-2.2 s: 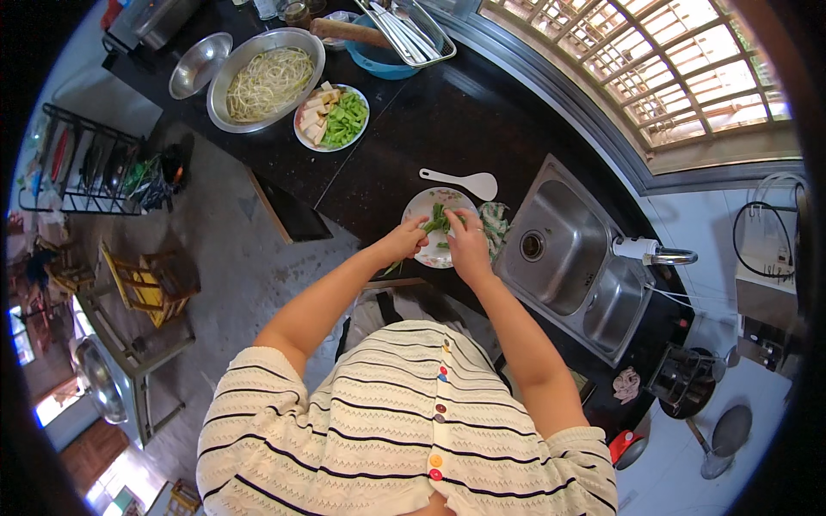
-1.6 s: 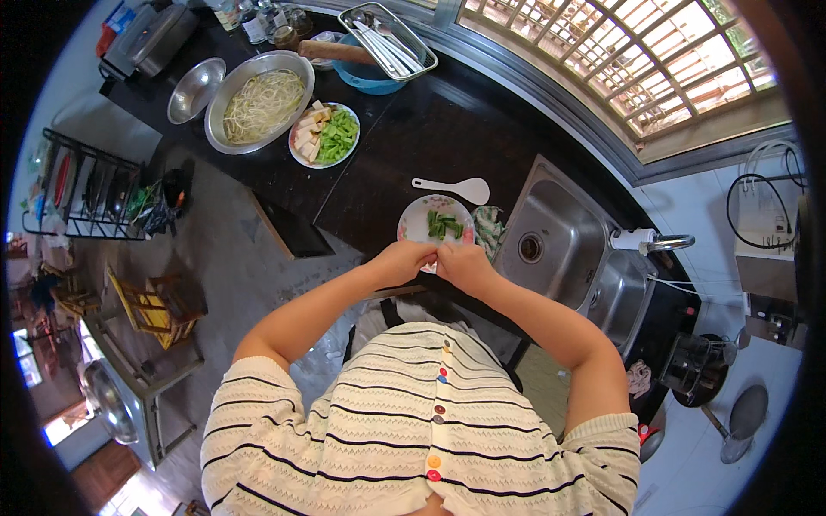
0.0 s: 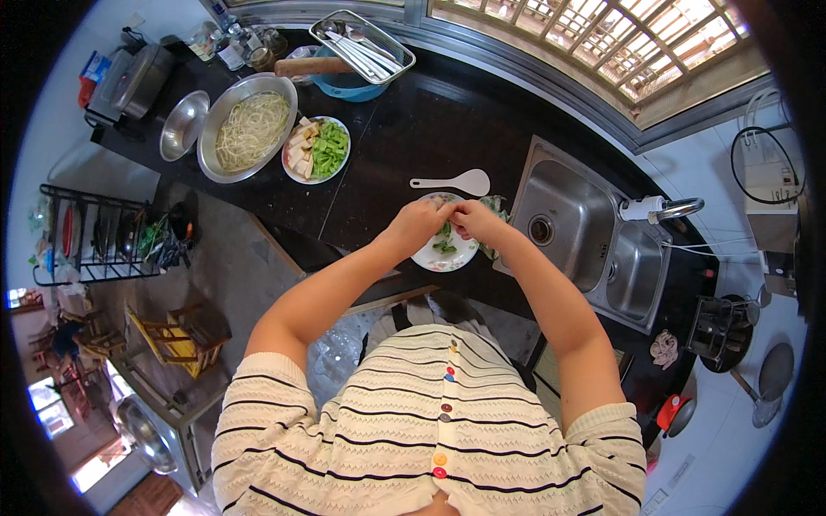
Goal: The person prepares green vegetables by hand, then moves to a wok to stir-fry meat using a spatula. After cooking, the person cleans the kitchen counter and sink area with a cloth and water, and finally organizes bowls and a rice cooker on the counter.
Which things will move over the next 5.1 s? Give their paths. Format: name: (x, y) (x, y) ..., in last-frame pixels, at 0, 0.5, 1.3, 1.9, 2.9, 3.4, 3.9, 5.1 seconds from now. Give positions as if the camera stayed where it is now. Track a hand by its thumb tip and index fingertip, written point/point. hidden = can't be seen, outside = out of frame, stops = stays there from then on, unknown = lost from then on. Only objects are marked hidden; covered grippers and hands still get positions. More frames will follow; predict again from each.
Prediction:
left hand: (431, 234)/(454, 207) (433, 222)/(440, 215) (447, 220)/(447, 216) (442, 228)/(443, 225) (442, 228)/(445, 220) (450, 232)/(453, 229) (455, 227)/(457, 218) (430, 232)/(433, 227)
right hand: (449, 215)/(447, 224) (444, 215)/(450, 224) (462, 206)/(452, 209) (453, 228)/(451, 224) (450, 225)/(449, 224) (459, 233)/(459, 231) (463, 211)/(457, 216) (453, 235)/(451, 225)

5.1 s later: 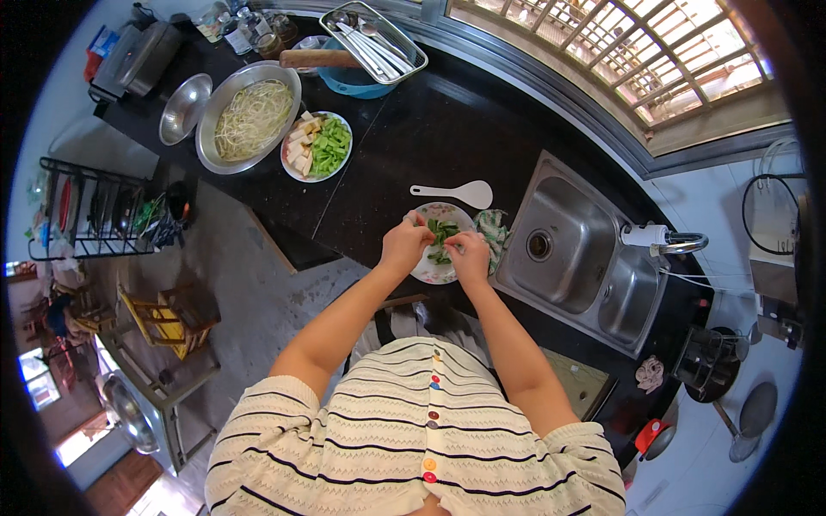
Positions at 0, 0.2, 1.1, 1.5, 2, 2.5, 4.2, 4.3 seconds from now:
left hand: (428, 241)/(431, 237) (431, 239)/(433, 235) (433, 236)/(442, 227) (440, 237)/(441, 228) (435, 233)/(433, 222) (446, 242)/(444, 233) (405, 239)/(402, 222) (405, 242)/(402, 228)
right hand: (451, 246)/(450, 236) (450, 243)/(450, 233) (451, 242)/(457, 231) (455, 243)/(454, 227) (454, 242)/(454, 223) (455, 238)/(460, 215) (448, 247)/(451, 242) (451, 248)/(454, 245)

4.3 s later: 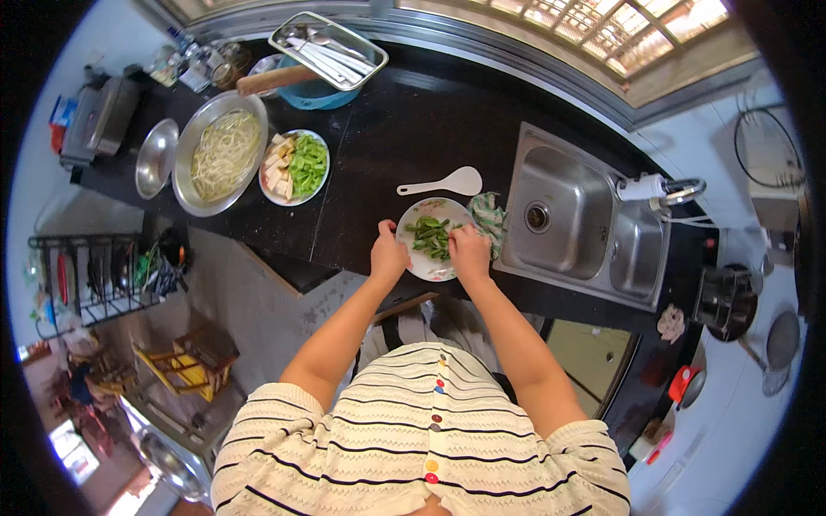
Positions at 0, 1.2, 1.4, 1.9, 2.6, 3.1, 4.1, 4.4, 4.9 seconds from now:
green scallion leaves: (430, 236) (570, 436) (570, 456) (583, 470) (603, 451) (601, 450) (603, 460) stops
white floral plate: (436, 239) (568, 441) (565, 460) (577, 474) (597, 456) (601, 454) (605, 461) stops
left hand: (403, 244)/(397, 230) (554, 428)/(560, 419) (557, 445)/(562, 438) (575, 458)/(579, 453) (594, 442)/(597, 438) (593, 439)/(595, 434) (583, 486)/(589, 482) outside/(557, 514) outside/(562, 512)
right hand: (451, 241)/(453, 236) (567, 442)/(575, 438) (563, 461)/(575, 458) (577, 471)/(583, 469) (598, 451)/(603, 450) (596, 456)/(597, 455) outside outside outside

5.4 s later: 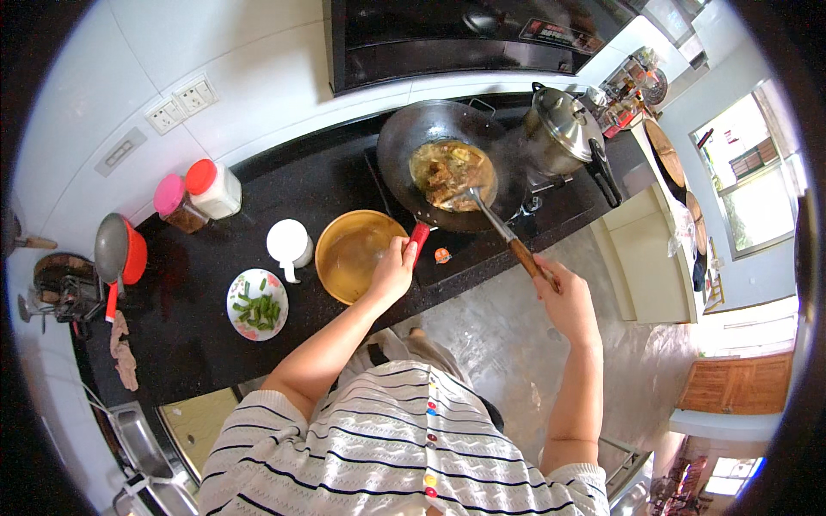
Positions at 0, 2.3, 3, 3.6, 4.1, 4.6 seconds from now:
metal spatula with wooden handle: (505, 233) (529, 190) (501, 188) (502, 189) (493, 184) (500, 189)
left hand: (418, 247)/(407, 242) (424, 266)/(402, 243) stops
right hand: (537, 279)/(537, 257) (536, 223)/(538, 212) (528, 221)/(518, 210) (520, 222)/(518, 212) (506, 217)/(506, 204) (523, 220)/(517, 210)

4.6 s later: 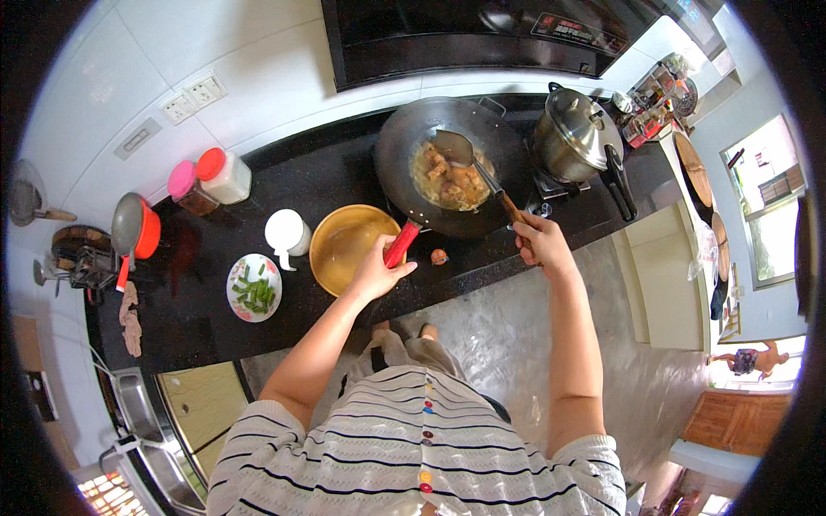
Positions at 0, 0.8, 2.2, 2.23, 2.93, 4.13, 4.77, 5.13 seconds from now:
metal spatula with wooden handle: (496, 191) (466, 222) (476, 225) (477, 226) (488, 220) (506, 215) (496, 212) (498, 228)
right hand: (518, 226)/(515, 215) (502, 267)/(494, 255) (498, 281)/(501, 261) (498, 282)/(500, 263) (502, 271)/(506, 252) (527, 239)/(521, 242) (525, 258)/(518, 246) (529, 277)/(524, 261)

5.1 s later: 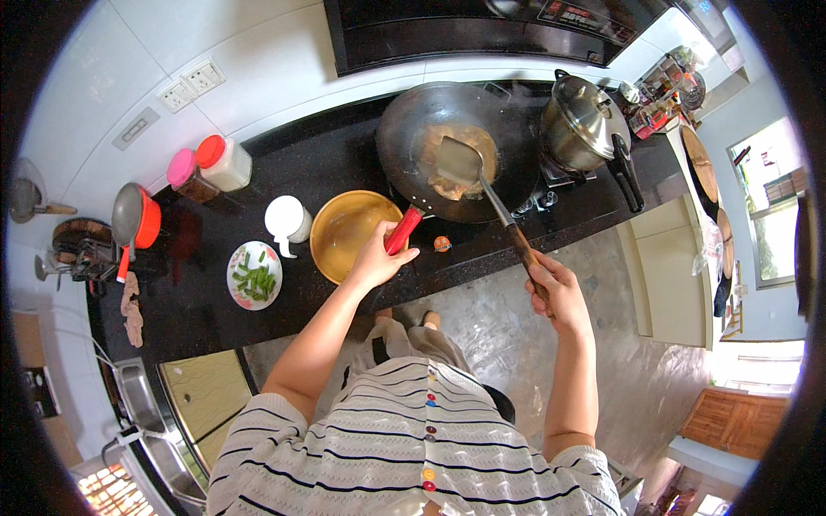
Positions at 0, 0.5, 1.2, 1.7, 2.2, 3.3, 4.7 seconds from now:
metal spatula with wooden handle: (503, 215) (514, 231) (521, 194) (488, 179) (501, 206) (511, 213) (495, 190)
right hand: (534, 267)/(530, 251) (545, 289)/(549, 260) (537, 252)/(544, 221) (496, 220)/(500, 193) (519, 265)/(521, 234) (528, 276)/(532, 247) (506, 250)/(512, 220)

